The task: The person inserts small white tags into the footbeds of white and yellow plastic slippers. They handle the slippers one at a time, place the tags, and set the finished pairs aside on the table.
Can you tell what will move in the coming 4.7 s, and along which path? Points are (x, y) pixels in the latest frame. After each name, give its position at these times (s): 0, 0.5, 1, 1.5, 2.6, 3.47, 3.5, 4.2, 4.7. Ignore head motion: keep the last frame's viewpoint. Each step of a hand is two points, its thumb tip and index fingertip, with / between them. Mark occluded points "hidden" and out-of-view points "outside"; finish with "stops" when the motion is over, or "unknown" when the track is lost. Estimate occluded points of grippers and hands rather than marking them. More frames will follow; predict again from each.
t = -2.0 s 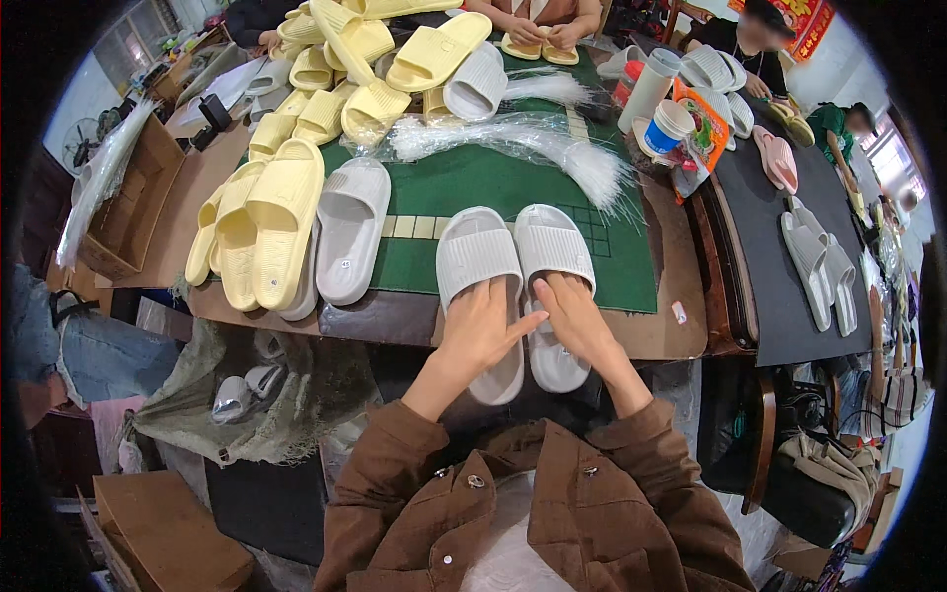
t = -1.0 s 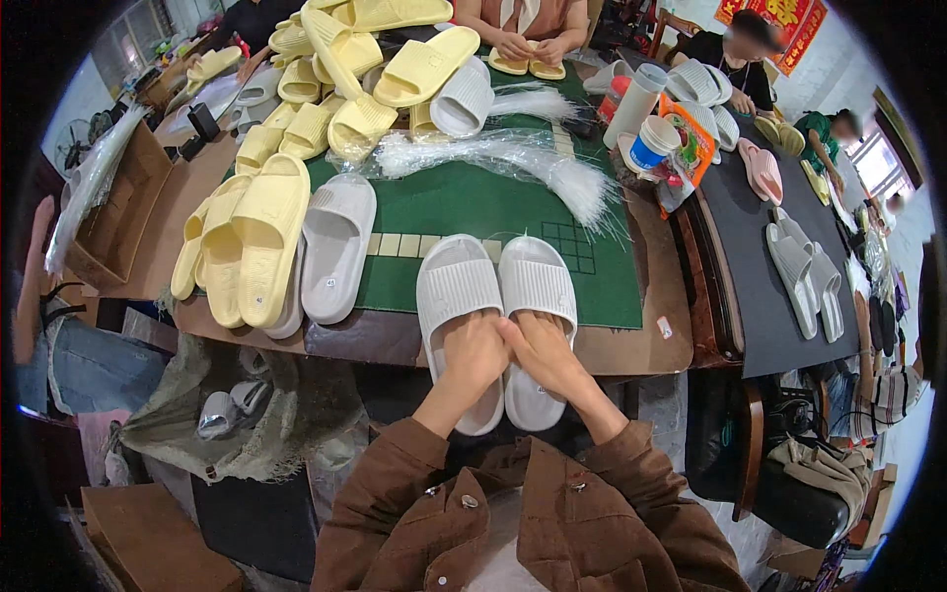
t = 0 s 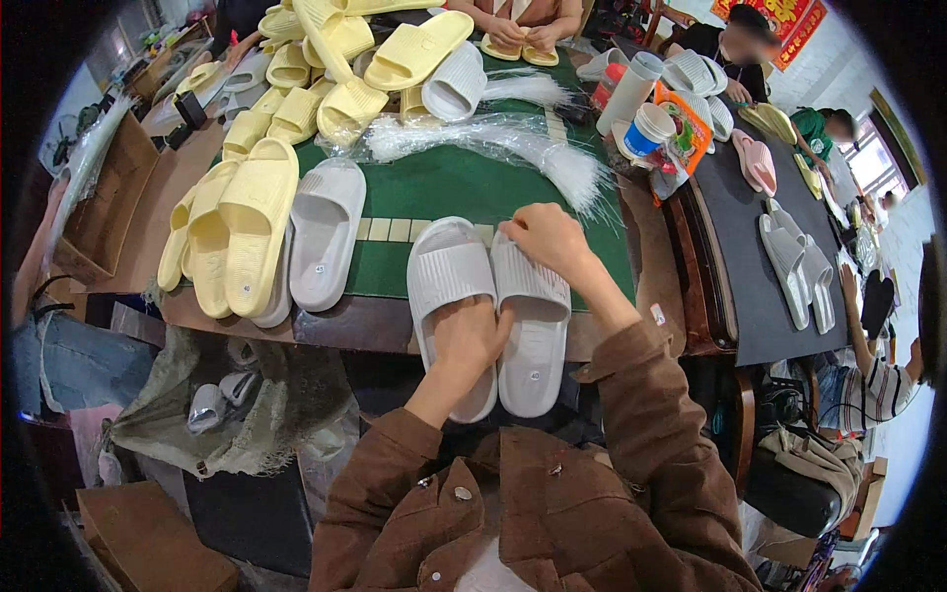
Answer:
light grey left slipper: (453, 311) (451, 311) (453, 310) (452, 315) (457, 334) stops
thin clear plastic tag fastener: (499, 225) (489, 233) (460, 210) (484, 209) (490, 212) (470, 215) stops
left hand: (508, 308)/(483, 308) (507, 310)/(480, 305) (510, 310)/(481, 309) (513, 315)/(479, 314) (484, 221)/(481, 220) (463, 218)/(464, 220) stops
right hand: (506, 235)/(518, 229) (493, 238)/(501, 236) (463, 211)/(474, 216) (485, 205)/(491, 202) (500, 211)/(492, 198) (484, 221)/(479, 212) stops

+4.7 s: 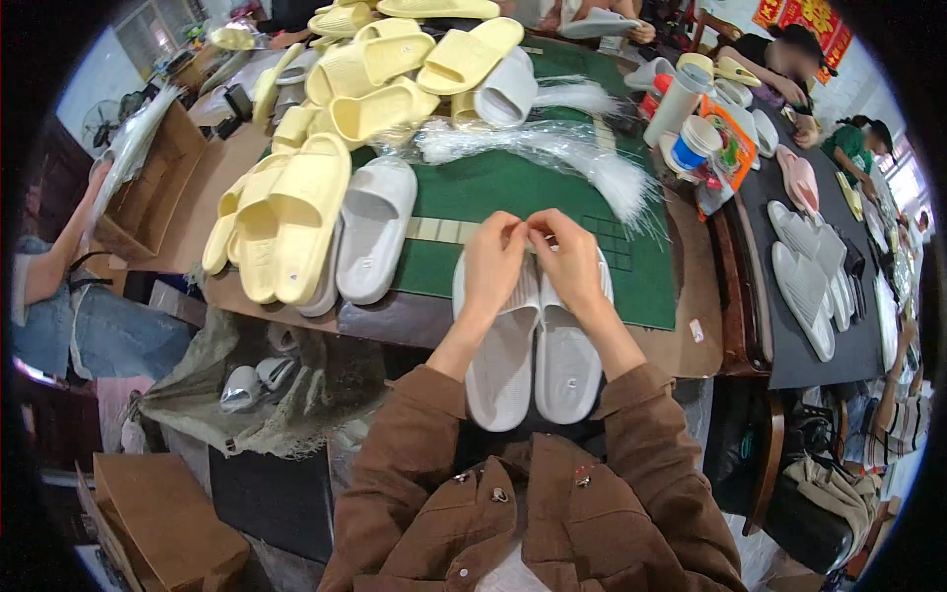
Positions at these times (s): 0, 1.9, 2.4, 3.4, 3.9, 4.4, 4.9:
light grey left slipper: (499, 337) (499, 337) (499, 337) (492, 320) (496, 317) (474, 306) (477, 295)
light grey right slipper: (570, 334) (570, 334) (570, 334) (570, 334) (579, 323) (554, 330) (554, 322)
light grey right slipper: (806, 249) (806, 249) (806, 249) (806, 249) (806, 249) (810, 249) (818, 284)
left hand: (519, 225)/(518, 226) (521, 225)/(522, 227) (522, 227)/(519, 227) (552, 329)/(570, 279) (550, 318)/(569, 281) (524, 319)/(556, 289) (515, 353)/(519, 312)
right hand: (534, 231)/(534, 221) (539, 229)/(538, 222) (538, 231)/(535, 224) (607, 201)/(607, 197) (865, 333)/(867, 327) (814, 279)/(811, 258) (817, 298)/(818, 287)

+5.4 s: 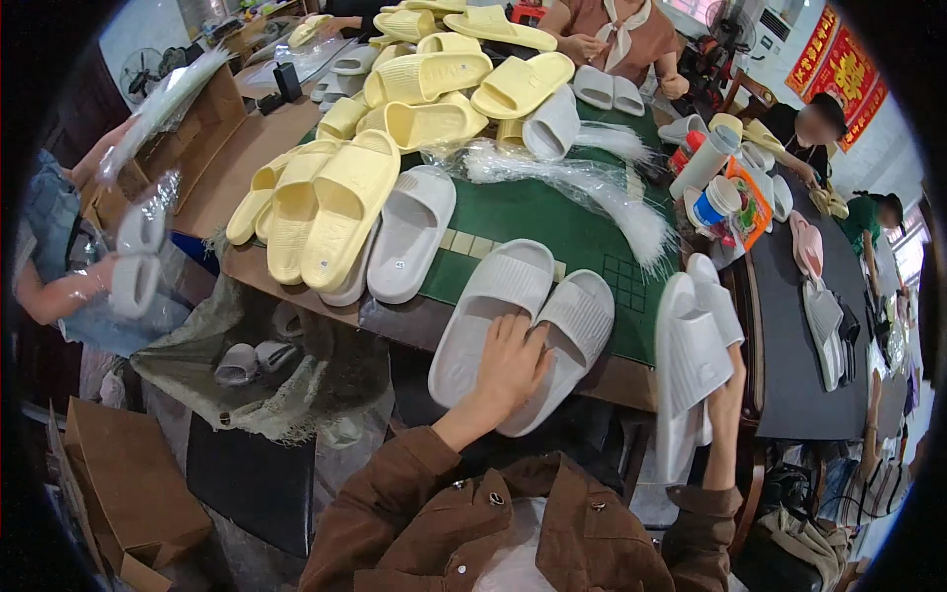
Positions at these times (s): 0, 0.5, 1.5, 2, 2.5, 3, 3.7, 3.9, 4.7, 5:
light grey left slipper: (488, 318) (420, 253) (357, 217) (358, 215) (358, 217) (355, 219) (363, 215) stops
light grey right slipper: (562, 348) (505, 268) (433, 224) stops
light grey left slipper: (682, 370) (606, 346) (584, 351) (584, 351) (583, 352) (584, 351) (545, 354) (546, 353) (543, 330) (542, 338)
light grey right slipper: (716, 326) (651, 322) (638, 320) (638, 322) (637, 322) (636, 319) (604, 322) (600, 323) (606, 345) (605, 350)
left hand: (547, 353)/(543, 329) (483, 269)/(477, 246) (402, 216)/(409, 198) (403, 217)/(409, 198) (413, 228)/(411, 204) (429, 248)/(408, 212) (581, 345)/(583, 307) (578, 335)/(586, 301) (590, 317)/(598, 286) (590, 331)/(603, 299)
right hand: (708, 354)/(714, 325) (638, 335)/(644, 319) (618, 335)/(629, 324) (617, 335)/(629, 323) (617, 333)/(628, 322) (615, 333)/(628, 323) (574, 334)/(585, 319) (573, 347)/(585, 327) (639, 320)/(648, 302) (629, 324)/(636, 306)

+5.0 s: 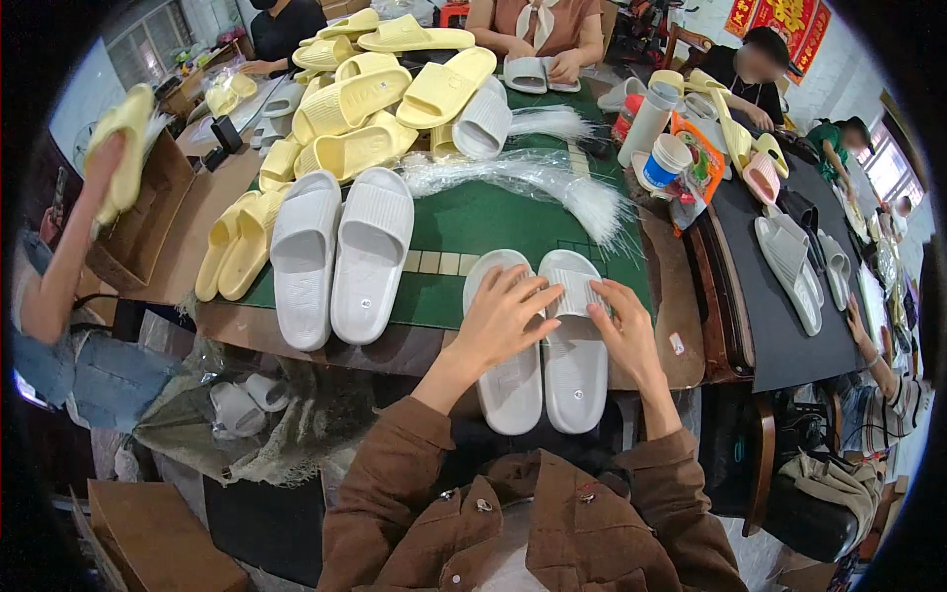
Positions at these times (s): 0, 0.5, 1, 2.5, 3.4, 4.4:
thin clear plastic tag fastener: hidden (575, 335) (599, 369) (563, 343) hidden (573, 268)
left hand: (553, 323)/(559, 288) (569, 345)/(583, 309) (574, 396)/(586, 389) (541, 355)/(525, 323) (558, 333)/(534, 322) (557, 331)/(533, 326)
right hand: (593, 307)/(598, 286) (591, 343)/(579, 332) (645, 352)/(623, 346) (579, 348)/(577, 334) (562, 321)/(565, 326) (586, 264)/(579, 263)

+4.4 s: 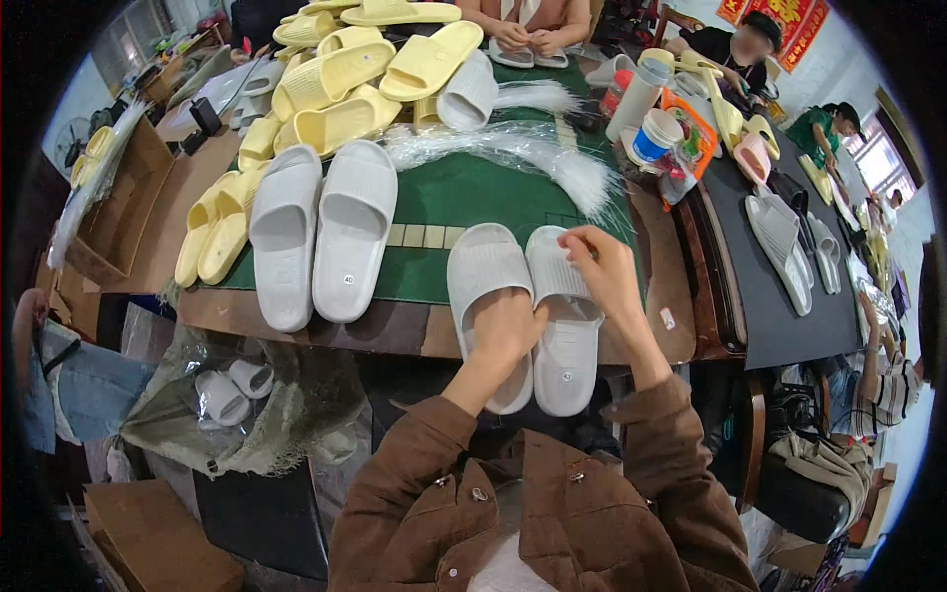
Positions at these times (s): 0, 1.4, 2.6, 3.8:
thin clear plastic tag fastener: (559, 241) (492, 224) (522, 222) (513, 208)
left hand: (543, 306)/(518, 302) (546, 302)/(517, 299) (514, 245)/(506, 233) (514, 215)/(511, 215)
right hand: (573, 237)/(565, 236) (496, 220)/(497, 222) (534, 201)/(522, 211) (533, 210)/(519, 202)

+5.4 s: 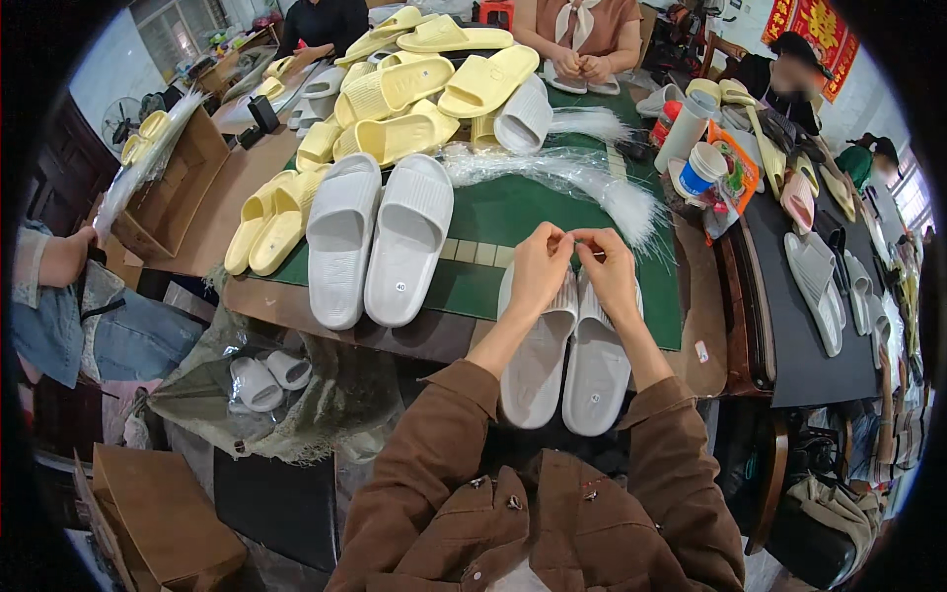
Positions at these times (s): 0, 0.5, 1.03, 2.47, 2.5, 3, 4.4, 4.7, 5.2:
left hand: (568, 238)/(564, 242) (564, 236)/(562, 240) (574, 237)/(570, 245) (562, 236)/(560, 240) (560, 235)/(559, 238) (560, 240)/(563, 239) (587, 269)/(584, 251) (598, 351)/(618, 303) (561, 394)/(576, 351)
right hand: (581, 247)/(575, 234) (577, 247)/(578, 241) (585, 247)/(582, 240) (576, 247)/(573, 238) (575, 247)/(574, 238) (574, 249)/(574, 242) (633, 241)/(632, 240) (721, 234)/(718, 229) (844, 304)/(847, 302)

